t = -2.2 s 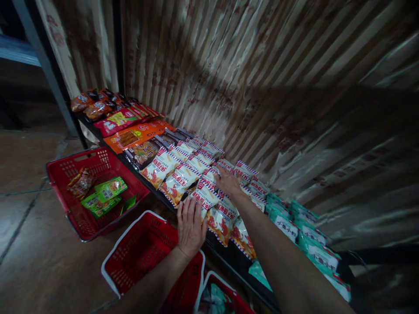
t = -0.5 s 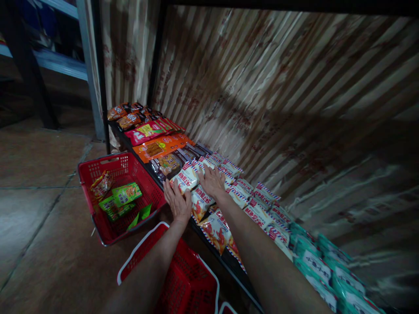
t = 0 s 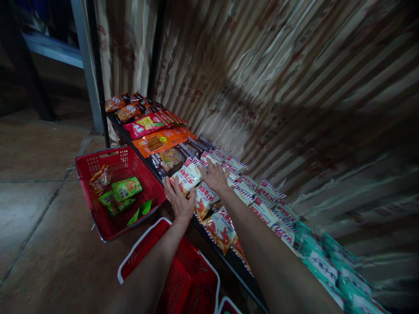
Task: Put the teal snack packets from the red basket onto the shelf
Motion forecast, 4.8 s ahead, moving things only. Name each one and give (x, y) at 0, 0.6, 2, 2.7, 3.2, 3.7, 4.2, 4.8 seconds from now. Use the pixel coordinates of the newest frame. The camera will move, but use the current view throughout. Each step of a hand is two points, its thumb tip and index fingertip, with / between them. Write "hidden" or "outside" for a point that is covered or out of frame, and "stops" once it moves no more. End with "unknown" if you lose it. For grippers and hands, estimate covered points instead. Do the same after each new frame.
white and red snack packet with striped edges: (185, 179) (184, 178) (173, 192) (214, 199) (244, 210) (254, 224) (258, 230) (254, 228)
left hand: (191, 189)/(177, 178) (191, 188)/(176, 178) (167, 195)/(159, 192) (199, 211)/(191, 197) (199, 204)/(200, 192) (207, 211)/(201, 190) (208, 205)/(204, 187) (213, 205)/(209, 186)
right hand: (201, 166)/(208, 159) (199, 169)/(199, 168) (216, 186)/(213, 181) (220, 205)/(237, 192) (256, 218)/(271, 212) (265, 236)/(281, 228) (267, 238)/(283, 231) (262, 239)/(278, 231)

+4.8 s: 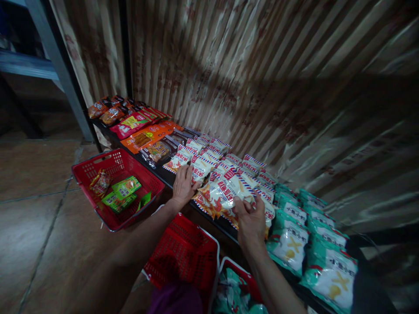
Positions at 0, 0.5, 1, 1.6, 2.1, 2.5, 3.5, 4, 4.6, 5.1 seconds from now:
white and red snack packet with striped edges: (232, 191) (231, 195) (231, 196) (242, 203) (252, 218) (255, 219) (272, 229) (276, 231) (270, 229) (266, 225)
left hand: (200, 182)/(194, 166) (202, 182)/(200, 167) (201, 181)/(199, 165) (208, 205)/(208, 183) (210, 205)/(213, 187) (211, 203)/(214, 186) (211, 207)/(216, 189) (226, 221)/(233, 203) (229, 220)/(235, 211) (231, 220)/(233, 209)
right hand: (236, 196)/(252, 190) (237, 199)/(252, 191) (238, 201)/(254, 192) (252, 209)/(264, 203) (263, 223)/(277, 217) (269, 224)/(283, 219) (284, 234)/(302, 229) (293, 237)/(312, 233) (284, 235)/(303, 231) (272, 232)/(300, 230)

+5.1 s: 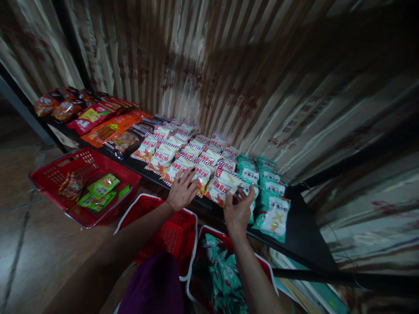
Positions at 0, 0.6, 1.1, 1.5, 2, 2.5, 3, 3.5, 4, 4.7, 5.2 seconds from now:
white and red snack packet with striped edges: (225, 188) (223, 184) (221, 180) (222, 180) (222, 179) (222, 179) (223, 180) (223, 180) (222, 181) stops
left hand: (197, 190)/(199, 181) (199, 193)/(204, 181) (191, 185)/(191, 170) (188, 179)/(185, 164) (187, 173)/(186, 159) (196, 186)/(195, 171) (202, 188)/(194, 172) (203, 187)/(198, 168) (185, 179)/(182, 163) (162, 166)/(158, 151) (168, 157)/(161, 143)
right hand: (228, 192)/(250, 186) (214, 195)/(223, 180) (208, 188)/(217, 176) (208, 188)/(217, 175) (208, 187)/(218, 174) (209, 188)/(218, 174) (212, 186)/(222, 174) (208, 187)/(221, 174) (205, 190)/(217, 176) (205, 189)/(214, 175) (206, 189)/(213, 175)

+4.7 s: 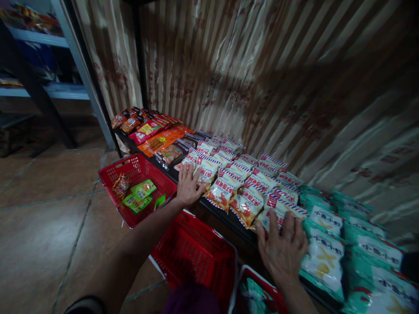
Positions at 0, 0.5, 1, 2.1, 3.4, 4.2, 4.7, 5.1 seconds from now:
left hand: (205, 185)/(202, 168) (212, 176)/(206, 161) (209, 170)/(205, 158) (203, 169)/(200, 157) (207, 170)/(203, 160) (208, 175)/(205, 162) (210, 180)/(207, 166) (213, 181)/(211, 167)
right hand: (257, 223)/(273, 209) (258, 223)/(272, 209) (258, 223)/(272, 209) (258, 222)/(272, 208) (258, 222)/(271, 208) (257, 223)/(269, 208) (236, 216)/(243, 198) (216, 201)/(218, 186)

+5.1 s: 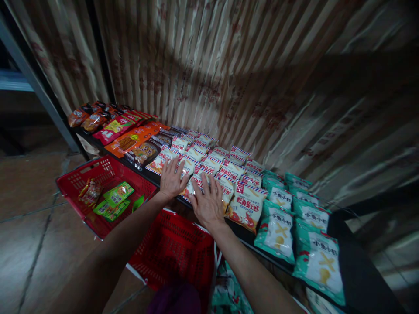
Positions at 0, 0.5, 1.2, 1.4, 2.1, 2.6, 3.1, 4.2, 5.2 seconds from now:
left hand: (188, 176)/(185, 162) (187, 175)/(186, 161) (180, 182)/(179, 168) (195, 215)/(199, 197) (202, 199)/(198, 181) (196, 188)/(188, 173) stops
right hand: (191, 195)/(192, 181) (192, 192)/(193, 179) (218, 250)/(217, 229) (237, 311)/(238, 282) (223, 226)/(222, 207) (217, 206)/(221, 192) (220, 209)/(219, 196) (221, 210)/(223, 194) (233, 215)/(238, 199)

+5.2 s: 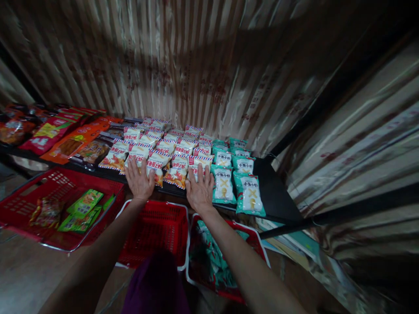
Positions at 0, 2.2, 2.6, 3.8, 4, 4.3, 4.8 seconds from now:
right hand: (189, 182)/(191, 168) (248, 200)/(256, 187) (247, 193)/(262, 181) (241, 190)/(251, 178) (240, 193)/(254, 180) (237, 194)/(252, 181) (238, 198)/(251, 184)

